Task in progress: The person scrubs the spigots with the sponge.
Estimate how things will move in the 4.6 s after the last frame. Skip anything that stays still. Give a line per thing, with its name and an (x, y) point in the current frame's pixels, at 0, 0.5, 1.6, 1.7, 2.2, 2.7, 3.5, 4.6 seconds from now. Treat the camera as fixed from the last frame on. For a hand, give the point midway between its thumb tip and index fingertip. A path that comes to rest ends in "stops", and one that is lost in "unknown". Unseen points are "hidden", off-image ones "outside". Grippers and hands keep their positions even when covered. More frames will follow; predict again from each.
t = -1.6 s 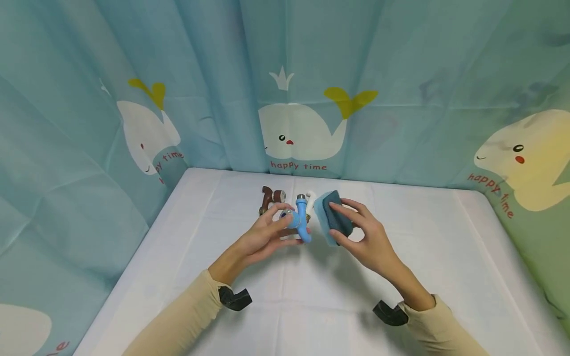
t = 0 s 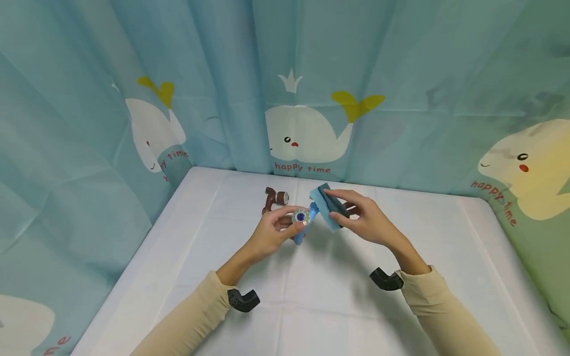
blue plastic spigot: (305, 218) (306, 236) (373, 211) (380, 211) (385, 209) (375, 201) stops
white plastic spigot: (316, 205) (316, 205) (316, 205) (316, 205) (316, 205) (323, 207) (336, 212) (321, 199)
blue scrubbing sponge: (328, 207) (321, 215) (405, 223) (412, 225) (416, 228) (409, 231) (353, 218) (346, 218)
left hand: (307, 220) (311, 221) (366, 217) (372, 218) (375, 215) (328, 202) (338, 208) (320, 196)
right hand: (330, 203) (322, 222) (405, 217) (413, 218) (420, 222) (412, 225) (356, 220) (339, 218)

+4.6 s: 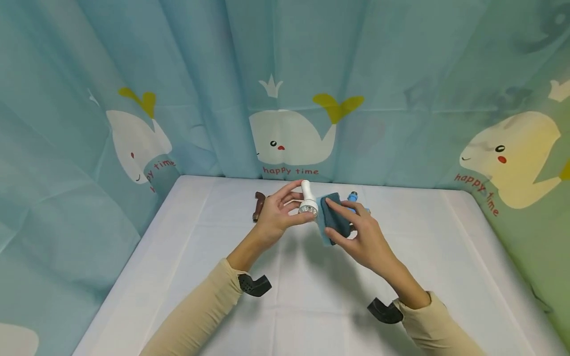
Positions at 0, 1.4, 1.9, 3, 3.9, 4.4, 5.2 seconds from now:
white plastic spigot: (308, 201) (304, 209) (299, 209) (304, 212) (299, 210) (295, 204) (296, 203)
blue scrubbing sponge: (334, 219) (323, 212) (327, 218) (320, 208) (328, 215) (314, 212) (324, 217)
left hand: (307, 198) (304, 205) (300, 207) (305, 206) (296, 202) (294, 197) (293, 196)
right hand: (327, 219) (322, 212) (319, 219) (321, 213) (321, 218) (313, 213) (323, 217)

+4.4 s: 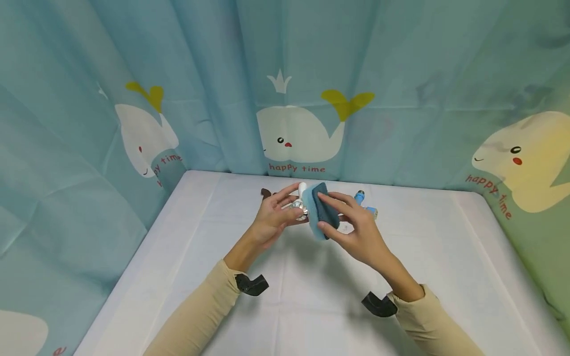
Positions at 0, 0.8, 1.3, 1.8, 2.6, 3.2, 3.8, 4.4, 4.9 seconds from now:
white plastic spigot: (302, 203) (303, 202) (309, 214) (314, 223) (316, 229) (302, 203) (298, 200) (302, 212) (296, 218)
blue scrubbing sponge: (321, 211) (331, 217) (328, 211) (334, 204) (337, 217) (321, 215) (323, 215) (335, 221) (341, 218)
left hand: (301, 196) (300, 194) (310, 209) (314, 225) (314, 229) (300, 200) (295, 193) (297, 197) (300, 209)
right hand: (320, 212) (330, 216) (328, 214) (337, 201) (340, 208) (321, 216) (317, 218) (330, 220) (339, 218)

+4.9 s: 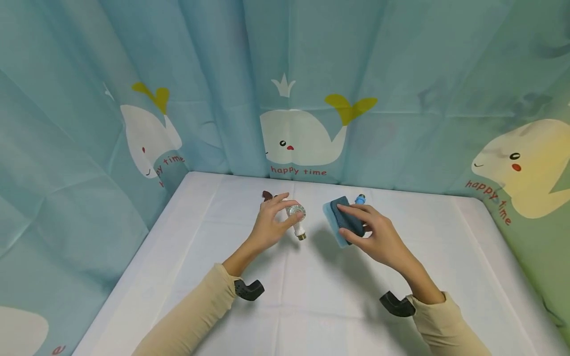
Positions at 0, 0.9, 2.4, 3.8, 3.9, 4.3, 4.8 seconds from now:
white plastic spigot: (297, 220) (297, 237) (302, 202) (306, 197) (306, 198) (306, 203) (305, 218)
blue scrubbing sponge: (343, 221) (351, 222) (325, 219) (326, 214) (329, 215) (323, 206) (324, 204)
left hand: (302, 211) (298, 218) (300, 197) (296, 190) (296, 190) (301, 197) (305, 206)
right hand: (341, 221) (349, 222) (321, 214) (334, 206) (335, 207) (327, 208) (320, 214)

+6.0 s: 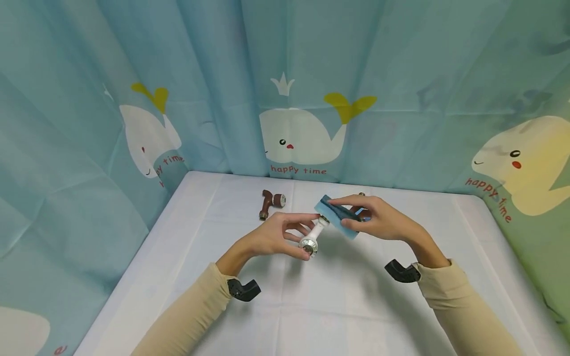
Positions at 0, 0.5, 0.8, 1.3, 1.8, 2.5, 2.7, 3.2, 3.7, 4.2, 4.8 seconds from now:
white plastic spigot: (313, 234) (309, 220) (307, 212) (304, 209) (300, 214) (300, 215) (301, 214) (303, 219) (300, 203) (303, 215) (304, 219)
blue scrubbing sponge: (338, 216) (325, 213) (326, 217) (330, 218) (332, 212) (334, 211) (333, 212) (325, 209) (320, 216) (327, 209) (328, 209)
left hand: (314, 237) (309, 212) (306, 209) (303, 208) (300, 207) (296, 211) (297, 213) (302, 217) stops
right hand: (338, 213) (323, 220) (321, 223) (323, 219) (331, 214) (333, 215) (331, 215) (319, 221) (318, 220) (324, 213) (323, 218)

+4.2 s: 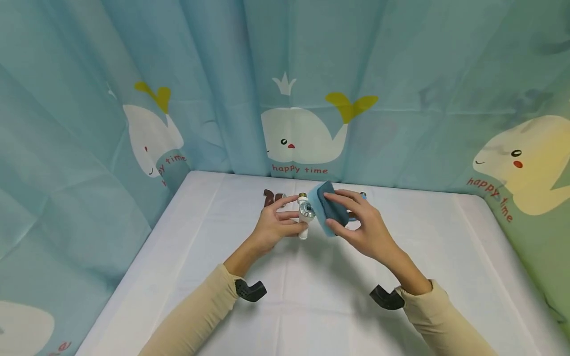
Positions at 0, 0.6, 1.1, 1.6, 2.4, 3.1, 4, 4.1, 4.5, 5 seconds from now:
white plastic spigot: (305, 214) (305, 218) (307, 217) (305, 226) (307, 216) (300, 216) (295, 219) (296, 220) stops
blue scrubbing sponge: (328, 208) (329, 208) (330, 210) (324, 212) (336, 204) (341, 212) (341, 215) (341, 215) (331, 215) (329, 212)
right hand: (325, 212) (324, 216) (328, 214) (324, 219) (331, 213) (338, 216) (338, 218) (338, 219) (330, 219) (326, 218)

